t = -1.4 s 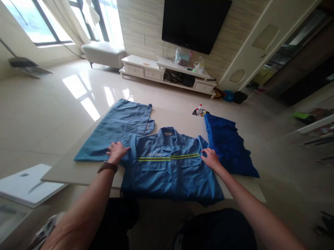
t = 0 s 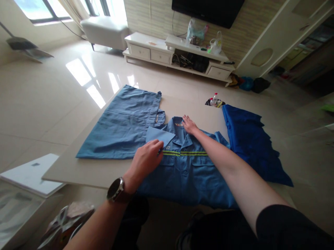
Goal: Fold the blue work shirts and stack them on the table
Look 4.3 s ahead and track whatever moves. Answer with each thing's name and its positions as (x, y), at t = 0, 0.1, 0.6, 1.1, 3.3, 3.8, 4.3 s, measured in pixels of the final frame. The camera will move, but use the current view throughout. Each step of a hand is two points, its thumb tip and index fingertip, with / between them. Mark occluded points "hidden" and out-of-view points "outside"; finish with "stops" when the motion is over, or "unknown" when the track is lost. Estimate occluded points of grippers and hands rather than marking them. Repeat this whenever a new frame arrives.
blue work shirt with double yellow stripe: (183, 167) (185, 169) (185, 165) (184, 166) (181, 165) (196, 193) (204, 222)
left hand: (161, 150)/(161, 152) (163, 157)/(165, 159) (161, 163)/(158, 147) (160, 165)/(159, 147) unknown
right hand: (183, 122)/(183, 118) (190, 121)/(189, 117) (217, 139)/(221, 136) (218, 142)/(220, 140) (221, 211)/(220, 204) (256, 218)/(245, 208) outside/(269, 225)

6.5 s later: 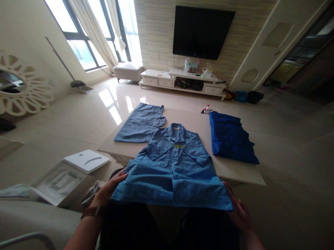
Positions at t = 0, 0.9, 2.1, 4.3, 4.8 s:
blue work shirt with double yellow stripe: (175, 165) (177, 158) (177, 152) (194, 148) (214, 141)
left hand: (132, 179)/(136, 164) (132, 163)/(132, 150) (150, 133)/(147, 127) (148, 123)/(145, 125) unknown
right hand: (238, 196)/(224, 184) (224, 183)/(225, 172) (205, 141)/(206, 136) (253, 154)/(261, 151) unknown

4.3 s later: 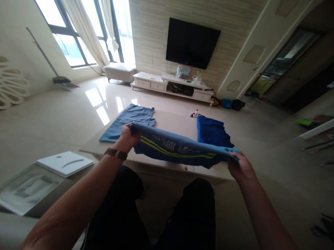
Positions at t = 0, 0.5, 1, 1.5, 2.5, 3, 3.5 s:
blue work shirt with double yellow stripe: (180, 148) (199, 142) (213, 138) stops
blue work shirt with single yellow stripe: (128, 119) (128, 119) (128, 119) (128, 119) (129, 126) (143, 139) (144, 141)

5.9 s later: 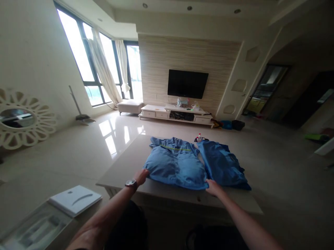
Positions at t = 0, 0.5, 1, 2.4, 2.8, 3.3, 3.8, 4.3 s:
left hand: (146, 176)/(150, 177) (153, 190)/(158, 185) (171, 188)/(171, 185) (174, 191)/(173, 190) stops
right hand: (209, 188)/(205, 183) (214, 210)/(209, 198) (202, 208)/(193, 191) stops

